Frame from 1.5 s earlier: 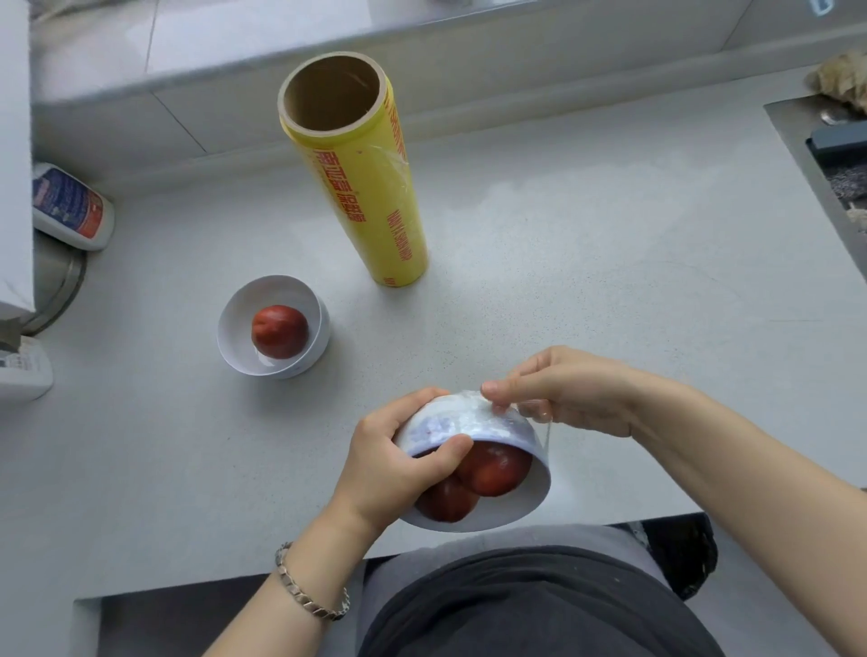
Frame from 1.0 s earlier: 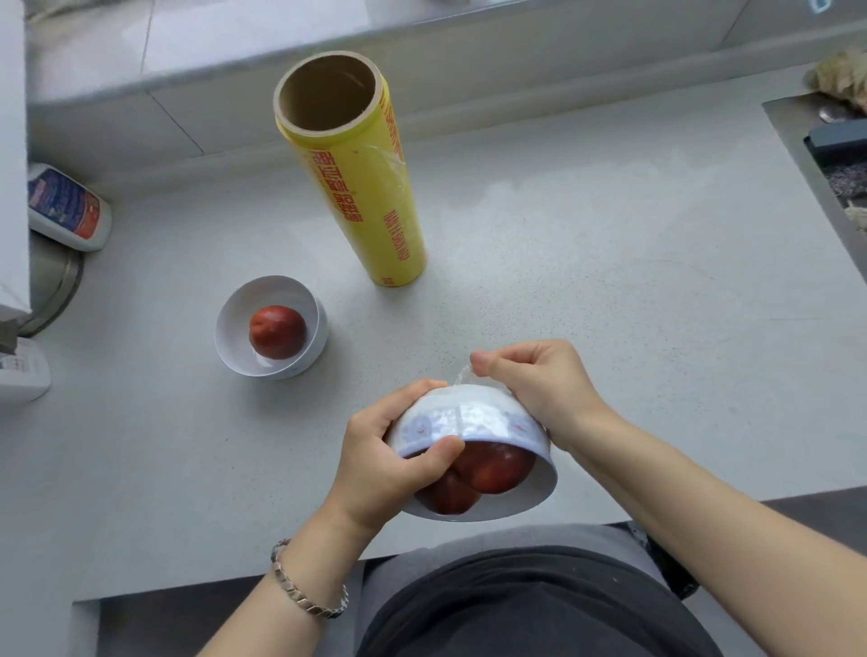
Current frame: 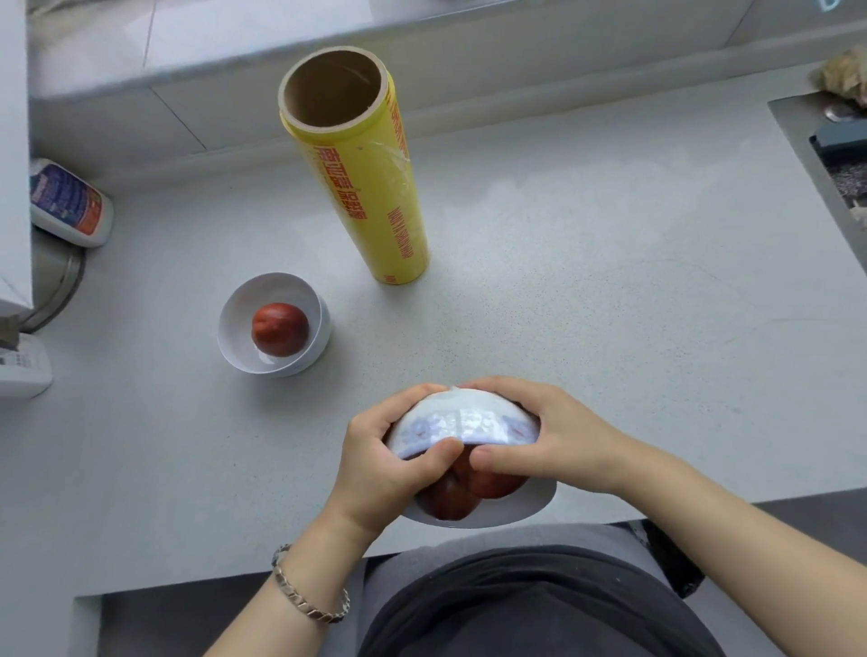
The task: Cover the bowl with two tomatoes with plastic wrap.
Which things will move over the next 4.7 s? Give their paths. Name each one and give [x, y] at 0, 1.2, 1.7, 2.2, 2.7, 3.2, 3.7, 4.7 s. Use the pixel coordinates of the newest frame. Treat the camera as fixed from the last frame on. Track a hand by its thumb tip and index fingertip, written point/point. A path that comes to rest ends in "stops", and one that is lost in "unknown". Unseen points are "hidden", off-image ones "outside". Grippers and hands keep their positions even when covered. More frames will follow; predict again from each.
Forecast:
white bowl with two tomatoes: [470, 458] [473, 459] [475, 475] [485, 473] [486, 455] [482, 451] [476, 439] [476, 427]
clear plastic wrap sheet: [470, 448] [477, 447] [479, 460] [488, 458] [486, 442] [485, 442] [476, 433] [476, 424]
left hand: [459, 439]/[455, 397] [469, 436]/[457, 390] [475, 456]/[463, 406] [495, 450]/[497, 402] [493, 449]/[484, 386] [461, 422]/[458, 384] [442, 390]/[448, 383] [445, 365]/[442, 382]
right hand: [469, 459]/[447, 399] [479, 395]/[486, 399] [492, 391]/[504, 409] [461, 388]/[499, 405] [451, 355]/[478, 373] [520, 376]/[526, 379] [488, 373]/[457, 349] [513, 327]/[474, 375]

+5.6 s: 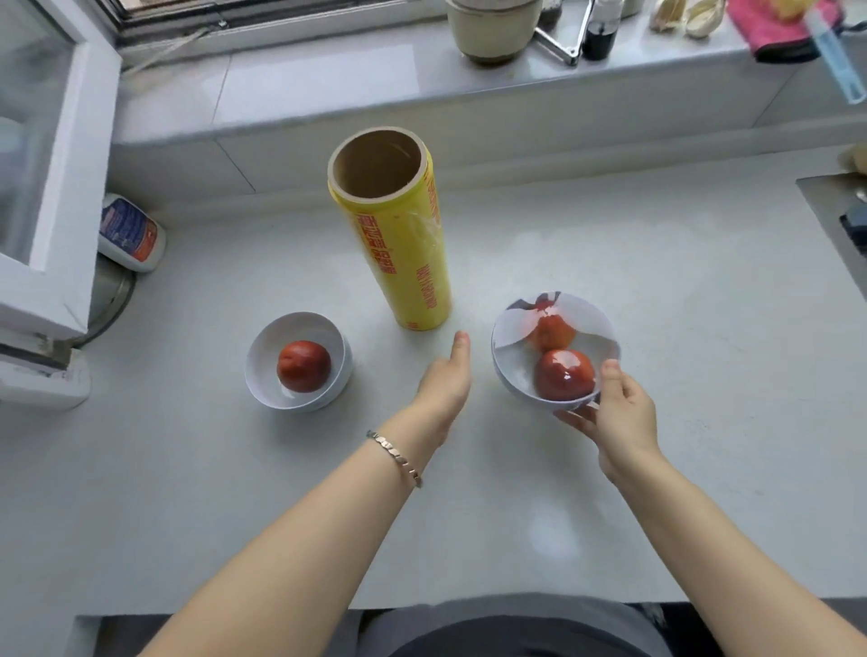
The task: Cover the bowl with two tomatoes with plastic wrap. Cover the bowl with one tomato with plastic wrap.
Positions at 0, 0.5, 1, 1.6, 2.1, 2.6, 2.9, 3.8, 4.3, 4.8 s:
white bowl with two tomatoes: [555, 351] [567, 336] stops
white bowl with one tomato: [298, 362] [298, 362] [286, 364] [348, 405] [321, 461] stops
yellow roll of plastic wrap: [397, 236] [397, 236] [397, 236] [411, 255] [442, 316] [429, 481] [424, 486] [398, 500] [388, 484] [385, 457]
clear plastic wrap sheet: [555, 347] [566, 332] stops
left hand: [464, 327]/[476, 362] [411, 421]/[414, 415] [291, 393]/[280, 390] [341, 436]/[337, 401] [412, 396]/[387, 288] [442, 488]/[448, 405] [436, 513]/[442, 424] [411, 464]/[409, 433] [414, 435]/[390, 413] [394, 409]/[384, 398]
right hand: [606, 361]/[580, 364] [613, 350]/[590, 356] [425, 314]/[456, 256] [367, 269]/[440, 152] [415, 329]/[453, 159] [490, 364]/[487, 326] [532, 365]/[522, 350] [465, 409]/[469, 430] [443, 440]/[452, 460] [422, 497]/[442, 484]

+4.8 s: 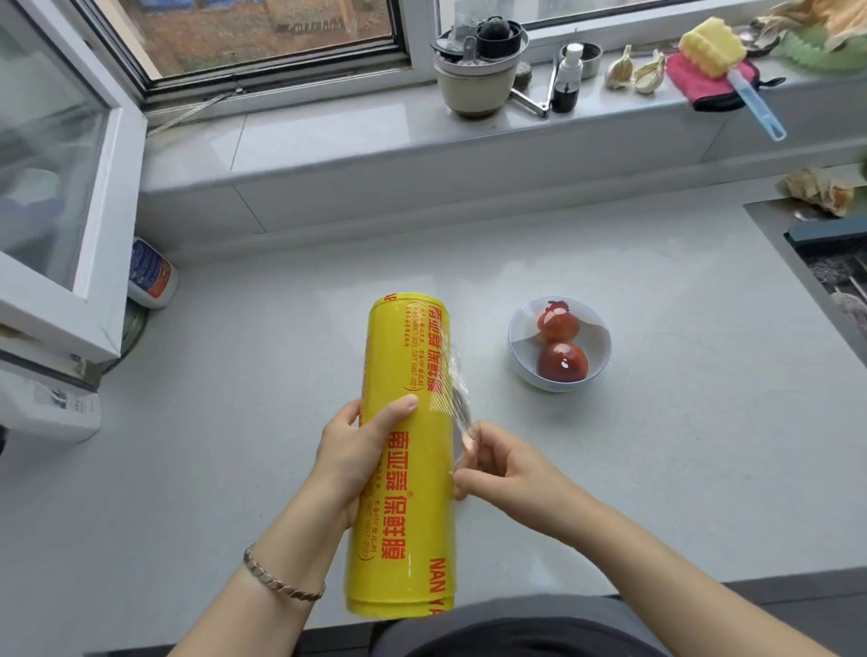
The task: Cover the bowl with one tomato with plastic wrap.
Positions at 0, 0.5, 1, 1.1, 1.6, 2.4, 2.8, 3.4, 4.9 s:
yellow roll of plastic wrap: [405, 454] [391, 434] [388, 425] [387, 422] [379, 398] [429, 439] [453, 412] [394, 425] [369, 414]
clear plastic wrap sheet: [459, 400] [435, 402] [431, 401] [432, 399] [435, 392] [483, 377] [512, 363] [489, 391] [436, 424]
left hand: [416, 398]/[401, 400] [393, 381]/[379, 391] [385, 369]/[382, 386] [386, 366]/[386, 384] [390, 351]/[359, 356] [454, 401]/[424, 379] [458, 394]/[450, 375] [441, 403]/[354, 352] [396, 391]/[337, 344]
right hand: [446, 479]/[463, 465] [431, 461]/[459, 478] [442, 485]/[461, 488] [438, 474]/[458, 478] [447, 466]/[463, 473] [483, 376]/[479, 407] [506, 353]/[498, 380] [532, 366]/[527, 390] [478, 421]/[470, 437]

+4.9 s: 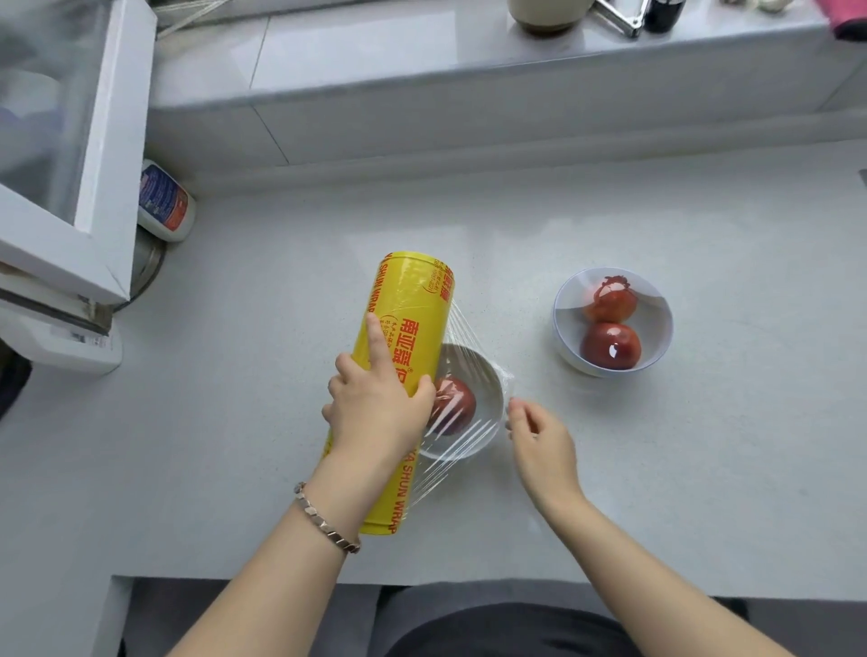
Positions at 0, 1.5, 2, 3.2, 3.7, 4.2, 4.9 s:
yellow roll of plastic wrap: [393, 386] [373, 440] [368, 439] [367, 448] [362, 446] [358, 452] [366, 451]
clear plastic wrap sheet: [463, 400] [483, 410] [488, 402] [480, 397] [478, 387] [474, 409] [468, 420]
left hand: [424, 366]/[362, 307] [400, 419]/[343, 386] [399, 413]/[321, 372] [394, 337]/[398, 357] [386, 332]/[395, 338] [372, 329]/[378, 334] [385, 359]/[324, 334]
right hand: [510, 403]/[499, 417] [554, 415]/[555, 434] [568, 411]/[554, 395] [403, 331]/[410, 343] [398, 335]/[401, 344] [428, 311]/[420, 319] [388, 366]/[403, 384]

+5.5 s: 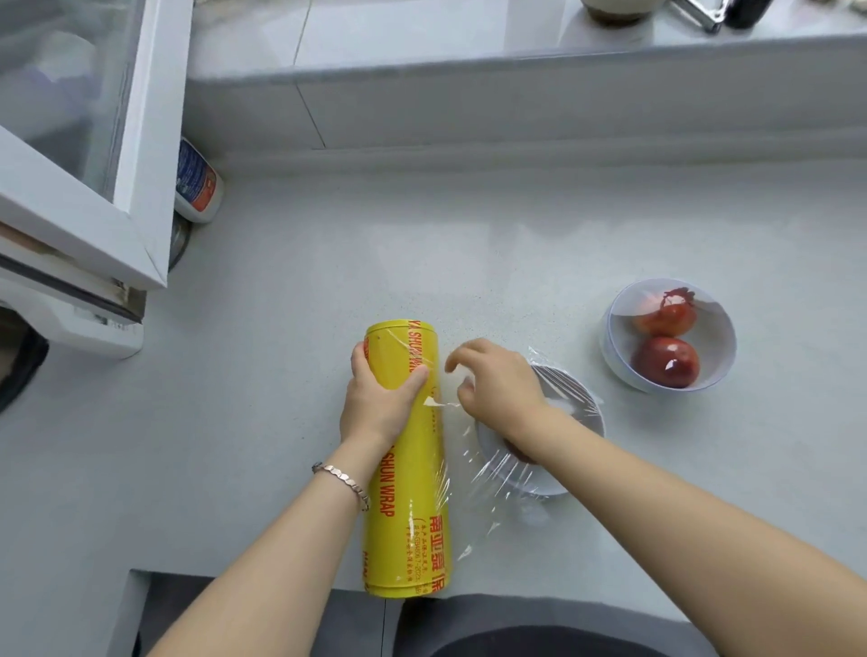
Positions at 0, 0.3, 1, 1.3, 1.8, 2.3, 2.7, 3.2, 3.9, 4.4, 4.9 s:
yellow roll of plastic wrap: [405, 458] [405, 458] [405, 457] [406, 457] [405, 455] [405, 456] [404, 455] [405, 454] [406, 453] [418, 454] [393, 382]
clear plastic wrap sheet: [508, 440] [511, 443] [520, 439] [530, 443] [531, 440] [535, 439] [533, 442] [539, 442] [535, 446] [541, 442] [545, 437]
left hand: [424, 362]/[363, 334] [424, 361]/[362, 335] [426, 362]/[364, 336] [426, 362]/[363, 335] [424, 362]/[363, 337] [423, 361]/[363, 337] [421, 362]/[363, 338] [422, 362]/[364, 338] [424, 361]/[365, 338] [457, 447]/[368, 389] [422, 368]/[365, 352]
right hand: [465, 377]/[445, 364] [452, 398]/[438, 396] [457, 411]/[449, 389] [466, 430]/[449, 452] [448, 466]/[453, 464] [464, 469]/[458, 493] [430, 493]/[451, 496] [467, 498]/[453, 477] [451, 518]/[461, 536] [493, 506]/[479, 532] [430, 467]/[445, 443]

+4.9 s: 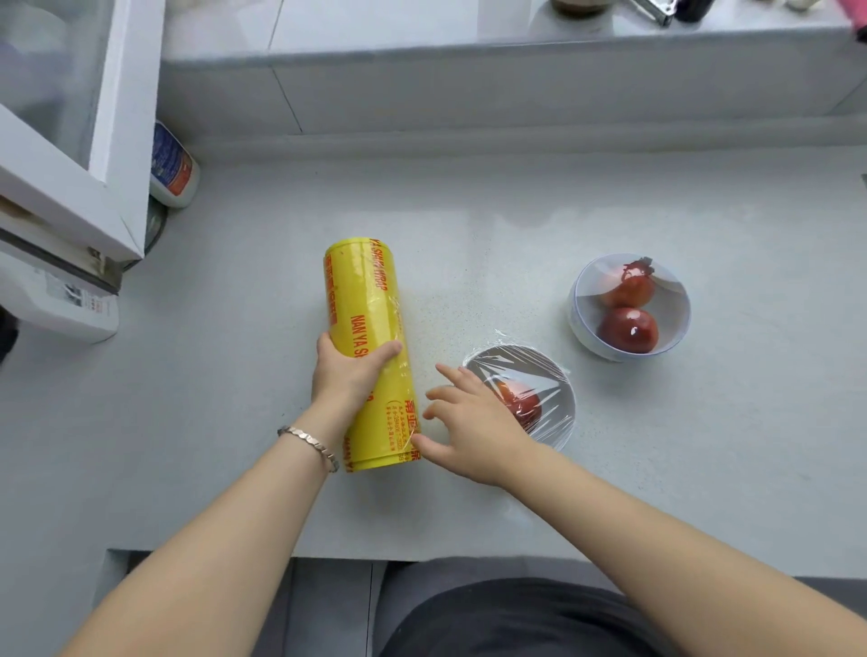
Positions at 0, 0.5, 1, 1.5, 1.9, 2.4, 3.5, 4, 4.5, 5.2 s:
yellow roll of plastic wrap: [371, 355] [368, 357] [329, 339] [334, 328] [412, 301] [504, 282] [374, 186] stops
clear plastic wrap sheet: [516, 401] [514, 403] [509, 397] [500, 419] [539, 411] [539, 411] [513, 401] [544, 416] [541, 407] [537, 399]
left hand: [399, 340]/[344, 328] [393, 345]/[345, 331] [354, 329]/[308, 310] [338, 298]/[327, 299] [400, 247]/[392, 262] [525, 267]/[467, 228] [418, 241]/[352, 210] [482, 381]/[485, 382] [477, 344]/[484, 349] [489, 346]/[484, 346]
right hand: [407, 430]/[423, 411] [408, 426]/[411, 420] [396, 412]/[397, 393] [460, 371]/[432, 376] [424, 310]/[440, 281] [551, 83]/[498, 153] [550, 362]/[534, 351] [594, 426]/[606, 380] [534, 367]/[541, 368] [537, 340]/[540, 355]

